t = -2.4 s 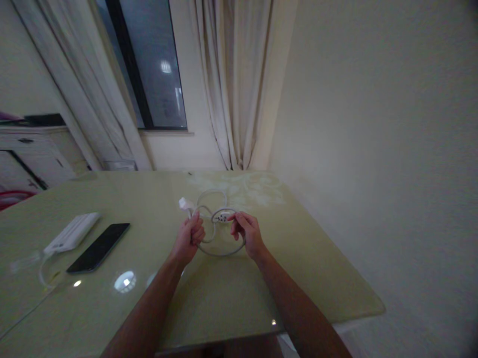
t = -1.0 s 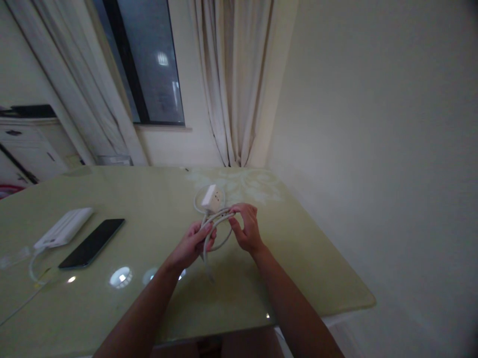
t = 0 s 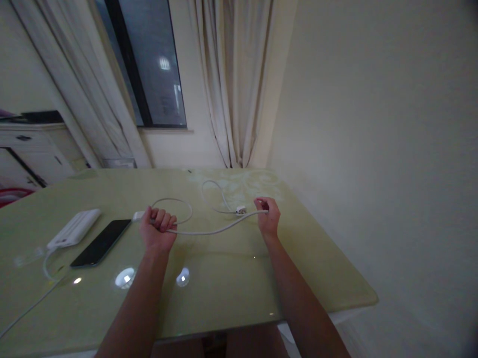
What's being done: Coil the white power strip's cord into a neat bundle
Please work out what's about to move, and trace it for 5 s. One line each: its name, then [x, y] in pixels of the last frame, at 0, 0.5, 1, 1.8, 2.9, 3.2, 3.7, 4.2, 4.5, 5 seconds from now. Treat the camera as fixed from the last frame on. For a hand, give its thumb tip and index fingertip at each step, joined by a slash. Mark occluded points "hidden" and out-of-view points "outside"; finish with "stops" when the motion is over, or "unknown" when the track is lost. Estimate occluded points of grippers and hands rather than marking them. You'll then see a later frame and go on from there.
white power strip with cord: [191, 216] [192, 216] [193, 218] [200, 218] [183, 217] [200, 217] [197, 212] [220, 223] [224, 222] [217, 221]
left hand: [153, 205]/[152, 219] [155, 205]/[153, 218] [160, 205]/[157, 218] [166, 206]/[163, 218] [157, 205]/[157, 222] [171, 204]/[175, 216] [182, 203]/[186, 210] [201, 218]/[200, 227] [214, 226]/[219, 235] [220, 223]/[214, 238]
right hand: [257, 200]/[257, 200] [243, 211]/[244, 212] [232, 225]/[229, 219] [277, 201]/[278, 206] [242, 202]/[232, 219] [218, 218]/[205, 231] [243, 207]/[245, 205] [253, 200]/[247, 201] [243, 203]/[232, 200] [217, 228]/[208, 223]

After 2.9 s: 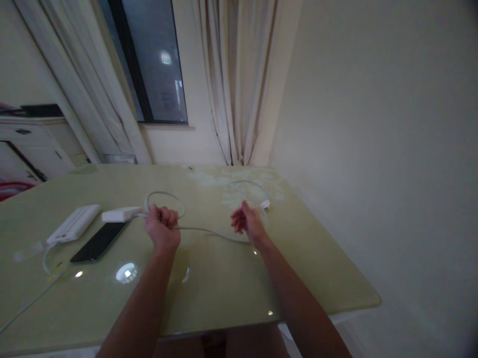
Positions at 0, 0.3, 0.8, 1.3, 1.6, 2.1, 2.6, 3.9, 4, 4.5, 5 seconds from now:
white power strip with cord: [184, 215] [202, 214] [199, 209] [221, 221] [225, 220] [219, 219] [217, 219] [202, 210] [201, 210] [200, 207] [229, 222]
left hand: [158, 201]/[158, 219] [173, 201]/[176, 213] [183, 200]/[188, 208] [203, 215]/[201, 225] [216, 224]/[220, 233] [222, 221]/[216, 236] unknown
right hand: [245, 200]/[234, 217] [219, 216]/[206, 229] [245, 205]/[247, 203] [255, 199]/[249, 199] [245, 202]/[234, 198] [219, 226]/[210, 220] [203, 260]/[204, 242] [255, 200]/[256, 207] [254, 201]/[256, 208] [251, 204]/[256, 205] [259, 198]/[258, 204]

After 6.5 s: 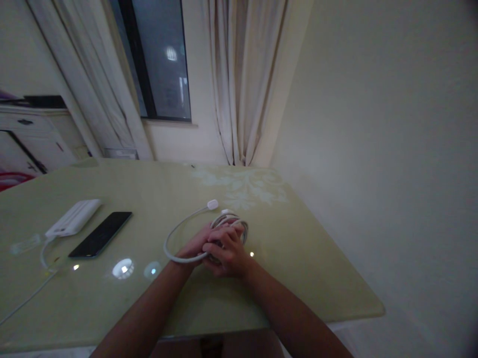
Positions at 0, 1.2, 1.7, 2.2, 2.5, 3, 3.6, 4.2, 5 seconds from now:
white power strip with cord: [218, 227] [179, 209] [187, 209] [178, 211] [176, 212] [210, 217] [209, 214] [229, 223] [232, 237]
left hand: [232, 226]/[235, 228] [186, 201]/[183, 207] [190, 200]/[186, 203] [168, 199]/[162, 199] [155, 200]/[149, 202] [195, 201]/[199, 202] [194, 202]/[194, 206] [225, 223]/[228, 226] [250, 254]/[258, 269]
right hand: [203, 259]/[202, 252] [220, 226]/[219, 228] [232, 211]/[233, 211] [239, 216]/[227, 217] [237, 234]/[229, 215] [264, 199]/[261, 204] [270, 200]/[267, 196] [254, 203]/[249, 203] [252, 205]/[243, 208]

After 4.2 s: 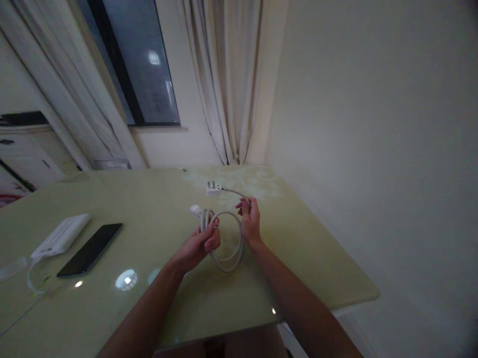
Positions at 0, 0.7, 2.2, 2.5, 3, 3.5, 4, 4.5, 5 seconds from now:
white power strip with cord: [220, 224] [223, 238] [193, 230] [195, 234] [265, 181] [256, 190] [259, 195] [259, 193] [257, 190]
left hand: [215, 224]/[219, 227] [241, 252]/[250, 267] [205, 213]/[209, 207] [224, 229]/[228, 222] [236, 243]/[243, 237] [234, 241]/[238, 244] stops
right hand: [244, 201]/[240, 201] [241, 204]/[234, 207] [205, 235]/[207, 227] [214, 226]/[215, 227] [260, 179]/[265, 180] [249, 203]/[252, 194] [250, 192]/[254, 196] [263, 190]/[263, 186] [255, 186]/[251, 186]

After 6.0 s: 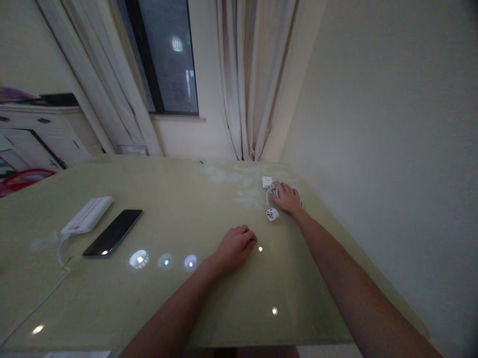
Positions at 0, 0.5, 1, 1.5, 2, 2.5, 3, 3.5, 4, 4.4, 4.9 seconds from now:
white power strip with cord: [277, 196] [277, 196] [277, 196] [277, 196] [277, 196] [277, 196] [277, 196] [277, 196] [277, 196] [274, 203] [251, 218]
left hand: [255, 241]/[256, 244] [255, 240]/[256, 244] [255, 240]/[256, 244] [255, 241]/[256, 244] [256, 240]/[256, 244] [256, 240]/[256, 244] [254, 239]/[256, 243] [248, 237]/[251, 242] [248, 235]/[249, 239] [245, 232]/[246, 235] [230, 225]/[235, 224]
right hand: [271, 193]/[277, 182] [271, 193]/[277, 182] [272, 193]/[277, 182] [272, 192]/[277, 182] [272, 192]/[277, 182] [272, 192]/[277, 182] [281, 188]/[277, 187] [254, 204]/[253, 208] [263, 207]/[275, 195] [258, 206]/[267, 204] [240, 237]/[240, 233]

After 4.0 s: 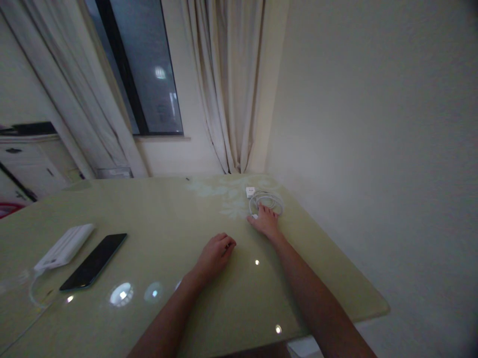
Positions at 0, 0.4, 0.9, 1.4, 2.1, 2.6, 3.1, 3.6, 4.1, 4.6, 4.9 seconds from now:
white power strip with cord: [263, 203] [259, 212] [237, 229] [233, 230] [221, 222] [221, 222] [221, 223] [221, 222] [219, 221] [219, 225] [218, 229]
left hand: [234, 245]/[235, 249] [231, 242]/[233, 245] [217, 238]/[222, 236] [225, 230]/[224, 229] [200, 219]/[197, 214] [195, 220]/[192, 222] [196, 222]/[198, 231] [207, 240]/[207, 229] [195, 229]/[196, 229] [195, 226]/[196, 226] [216, 237]/[222, 227]
right hand: [248, 217]/[259, 204] [243, 217]/[252, 214] [228, 248]/[227, 244] [225, 230]/[220, 234] [239, 214]/[232, 214] [250, 207]/[245, 210] [248, 207]/[245, 211] [247, 208]/[244, 211] [262, 202]/[252, 203] [252, 203]/[250, 211] [227, 227]/[230, 239]

